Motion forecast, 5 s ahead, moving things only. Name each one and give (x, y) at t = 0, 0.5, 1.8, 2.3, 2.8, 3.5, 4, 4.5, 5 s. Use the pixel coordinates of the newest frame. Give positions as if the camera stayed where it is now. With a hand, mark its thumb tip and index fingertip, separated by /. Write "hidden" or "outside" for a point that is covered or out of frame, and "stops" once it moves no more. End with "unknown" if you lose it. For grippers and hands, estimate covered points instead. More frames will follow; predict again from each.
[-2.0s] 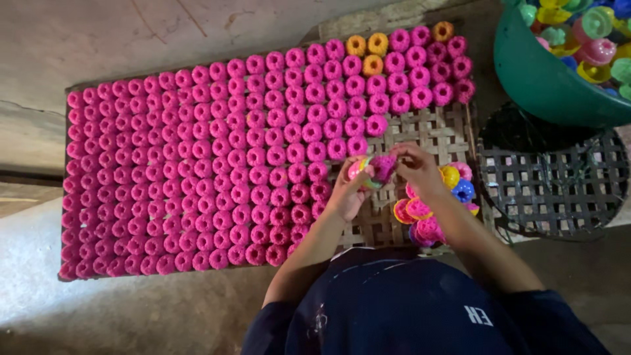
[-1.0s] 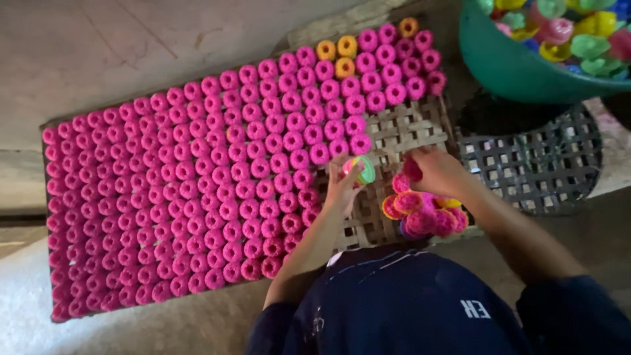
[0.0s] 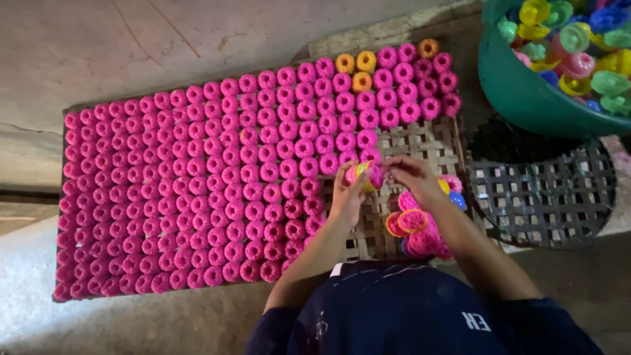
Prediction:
stack of colorful plastic molds: (360, 176) (361, 162) (346, 166) (511, 89) hidden hidden hidden hidden hidden
pink ring-shaped cracker: (375, 176) (380, 150) (387, 135) (403, 142) stops
yellow plastic mold: (443, 186) (443, 186) (443, 186) (443, 186) (414, 167) (382, 199) (383, 189) (563, 65) (596, 51)
pink plastic mold: (453, 183) (453, 183) (453, 183) (453, 183) (450, 185) (426, 168) (437, 148) (608, 56) outside
blue plastic mold: (456, 200) (456, 200) (456, 200) (456, 200) (456, 200) (456, 200) (456, 200) (456, 200) (442, 190)
left hand: (365, 172)/(356, 162) (357, 160)/(351, 151) (352, 165)/(338, 154) (419, 169)/(410, 142) (420, 180)/(411, 154) (375, 212)/(369, 191) (385, 202)/(373, 184) (437, 173)/(429, 136) (407, 199)/(399, 189)
right hand: (391, 170)/(386, 164) (393, 147)/(389, 145) (386, 135)/(395, 125) (477, 120)/(533, 72) (461, 187)/(452, 178) (421, 172)/(429, 156) (430, 164)/(443, 149) (558, 84)/(596, 55) (436, 201)/(438, 182)

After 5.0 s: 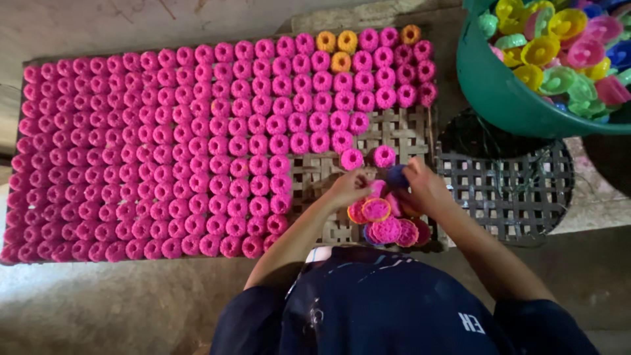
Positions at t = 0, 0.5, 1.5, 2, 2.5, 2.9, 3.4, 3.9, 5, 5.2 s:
blue plastic mold: (396, 177) (436, 148) (494, 108) (630, 58) stops
pink plastic mold: (376, 188) (374, 178) (389, 144) (413, 133) hidden hidden hidden hidden hidden hidden
yellow plastic mold: hidden hidden hidden (377, 199) (380, 194) (347, 189) (342, 188) (337, 182) (328, 182) (343, 181)
pink plastic mold: hidden hidden hidden hidden hidden (398, 208) (424, 156) (450, 140) (397, 168) (389, 169)
left hand: (375, 190)/(369, 179) (373, 192)/(373, 172) (383, 171)/(376, 150) (408, 148)/(406, 122) (370, 208)/(380, 185) (343, 191)/(343, 174) (334, 193)/(337, 170) (325, 185)/(327, 165) (327, 182)/(320, 158) (342, 182)/(340, 158)
right hand: (401, 193)/(405, 175) (418, 170)/(434, 160) (476, 126)/(502, 117) (444, 126)/(446, 102) (432, 171)/(421, 167) (398, 213)/(392, 204) (418, 160)/(437, 143) (436, 149)/(472, 125) (392, 175)/(408, 150) (386, 180)/(396, 156)

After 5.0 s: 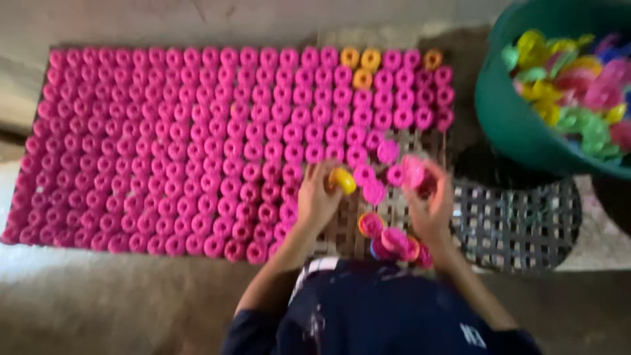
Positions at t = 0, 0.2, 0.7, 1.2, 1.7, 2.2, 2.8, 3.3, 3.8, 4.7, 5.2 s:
yellow plastic mold: (342, 180) (358, 181) (399, 170) (417, 167) (479, 125) hidden hidden hidden hidden hidden hidden
pink plastic mold: (413, 174) (406, 174) (580, 83) (598, 99) (598, 99) (598, 99) hidden hidden hidden hidden hidden
yellow plastic mold: (371, 224) (371, 224) (371, 224) (371, 224) (379, 209) (408, 182) (448, 176) (497, 154) hidden hidden hidden
pink plastic mold: hidden hidden hidden hidden (398, 222) (398, 222) (396, 229) (407, 198) (407, 202) (442, 196) (474, 203)
orange-yellow plastic mold: hidden hidden hidden hidden (439, 221) (439, 221) (439, 221) (439, 221) (441, 218) (446, 211) (462, 186)
left hand: (339, 180)/(334, 155) (354, 181)/(354, 157) (394, 172)/(397, 155) (405, 156)/(406, 154) (365, 223)/(377, 198) (401, 205)/(401, 166) (396, 242)/(405, 217) (402, 204)/(407, 182) (391, 208)/(408, 191) (420, 211)/(422, 183) (442, 218)/(459, 174)
right hand: (407, 180)/(426, 156) (400, 185)/(412, 161) (541, 113)/(569, 86) (422, 182)/(429, 159) (469, 144)/(488, 135) (421, 186)/(414, 179) (442, 187)/(454, 173) (490, 159)/(510, 145) (445, 226)/(441, 215) (438, 218)/(459, 197) (452, 201)/(454, 173)

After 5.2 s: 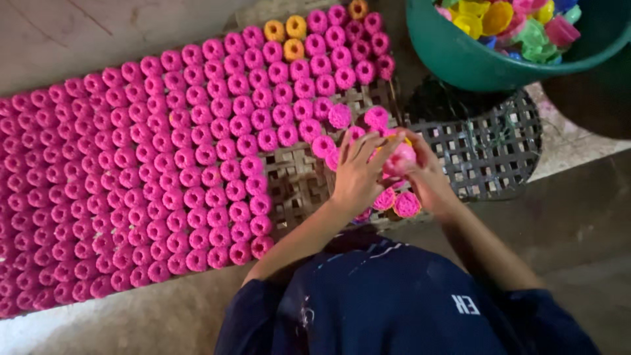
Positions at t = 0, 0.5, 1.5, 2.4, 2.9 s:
pink plastic mold: (399, 159) (419, 126) (488, 11) stops
orange-yellow plastic mold: (392, 146) (412, 117) outside stops
yellow plastic mold: (384, 198) (384, 198) (376, 180) (353, 156) hidden
blue plastic mold: (362, 215) (360, 216) (318, 196) (305, 170) (360, 153)
left hand: (401, 182)/(400, 135) (358, 231)/(365, 207) (337, 209)/(324, 184) (318, 191)/(304, 171) (360, 186)/(339, 146)
right hand: (407, 163)/(404, 136) (400, 163)/(399, 165) (376, 199)/(383, 177) (358, 182)/(365, 158) (357, 166)/(361, 135)

